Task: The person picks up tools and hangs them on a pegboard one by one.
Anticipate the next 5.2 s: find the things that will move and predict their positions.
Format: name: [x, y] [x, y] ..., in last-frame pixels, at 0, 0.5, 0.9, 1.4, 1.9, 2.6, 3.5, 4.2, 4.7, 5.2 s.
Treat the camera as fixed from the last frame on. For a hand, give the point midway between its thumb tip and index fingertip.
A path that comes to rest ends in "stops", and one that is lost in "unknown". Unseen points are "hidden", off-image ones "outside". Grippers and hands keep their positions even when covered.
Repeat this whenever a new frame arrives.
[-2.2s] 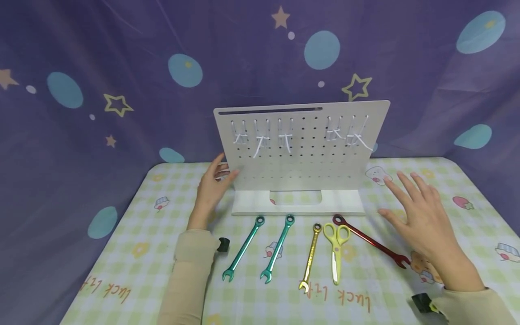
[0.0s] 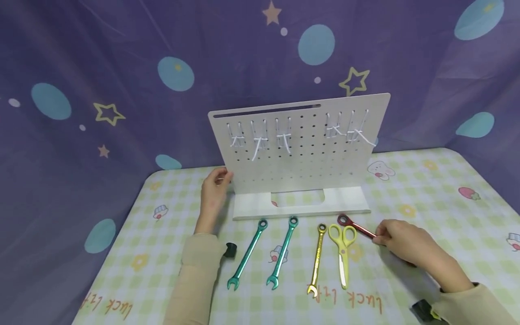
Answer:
red wrench: [372, 237] [374, 239] [376, 227] [379, 202] [383, 183] [373, 172] [359, 164] [356, 160] [350, 158] [350, 158]
right hand: [369, 239] [367, 241] [369, 230] [374, 204] [378, 187] [365, 173] [353, 165] [350, 162] [351, 165] [350, 193]

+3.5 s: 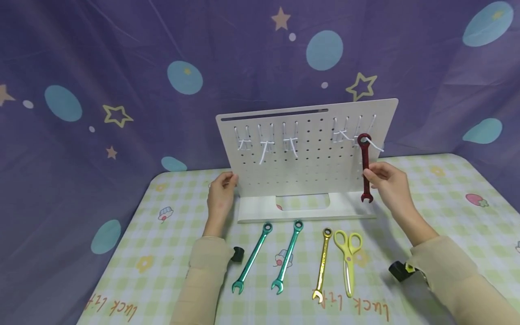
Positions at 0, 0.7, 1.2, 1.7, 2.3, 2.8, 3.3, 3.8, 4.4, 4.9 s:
red wrench: [366, 169] [363, 164] [357, 161] stops
yellow scissors: [349, 257] [349, 257] [349, 257] [349, 257] [349, 257] [349, 257] [347, 258] [353, 258] [359, 251] [356, 218]
right hand: [359, 169] [357, 167] [358, 169] [356, 197] [351, 243] [344, 264] [340, 266] [350, 265] [358, 256] [356, 228]

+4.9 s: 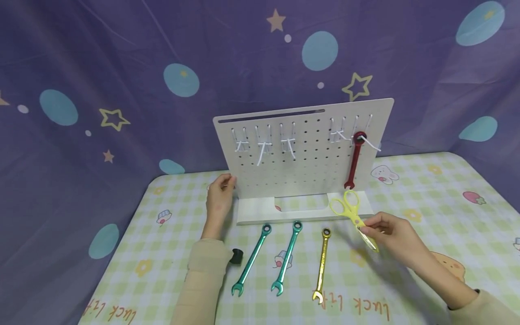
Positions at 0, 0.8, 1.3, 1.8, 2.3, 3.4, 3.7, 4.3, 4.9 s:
yellow scissors: [354, 218] [349, 177] [344, 162] [336, 156] [336, 156] [333, 150] stops
right hand: [355, 228] [346, 189] [341, 174] [335, 168] [335, 166] [366, 162] [372, 161] [365, 160] [362, 161]

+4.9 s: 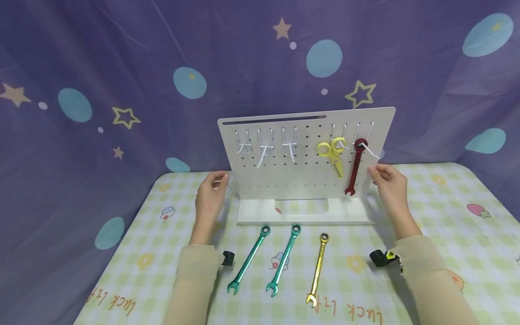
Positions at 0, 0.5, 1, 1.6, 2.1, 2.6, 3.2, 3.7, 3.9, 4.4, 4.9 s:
gold wrench: [318, 268] [318, 268] [318, 268] [318, 267] [313, 258] [311, 257] [310, 237] [297, 219] [291, 211] [289, 193] [288, 184]
left hand: [221, 173] [251, 196] [298, 234] [316, 258] [308, 259] [310, 257] [310, 235] [298, 214] [292, 204] [288, 189] [286, 178]

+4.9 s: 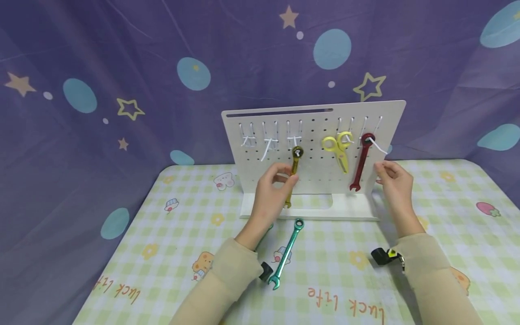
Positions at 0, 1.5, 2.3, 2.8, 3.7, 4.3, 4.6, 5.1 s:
gold wrench: [292, 179] [293, 162] stops
green wrench: [287, 253] [287, 253] [287, 253] [287, 253] [287, 251] [289, 250] [286, 247] [277, 228]
left hand: [291, 173] [289, 160] [285, 177] [291, 211] [287, 245] [286, 251] [285, 248] [279, 224]

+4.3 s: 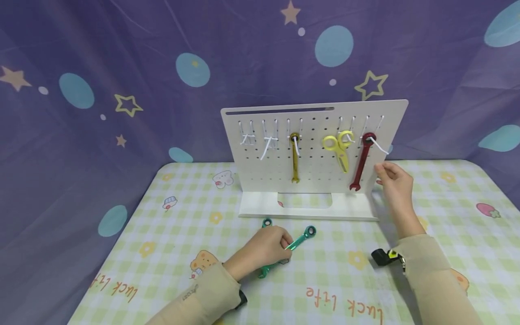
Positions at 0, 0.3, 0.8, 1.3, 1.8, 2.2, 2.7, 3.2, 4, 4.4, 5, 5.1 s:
green wrench: [288, 250] [285, 247] [276, 227] [269, 208] [262, 192] [265, 185] [268, 172] [270, 168] [269, 164] [274, 162] stops
left hand: [285, 250] [284, 247] [278, 223] [269, 204] [260, 189] [262, 180] [265, 169] [267, 164] [264, 164] [258, 175] [259, 210] [256, 215]

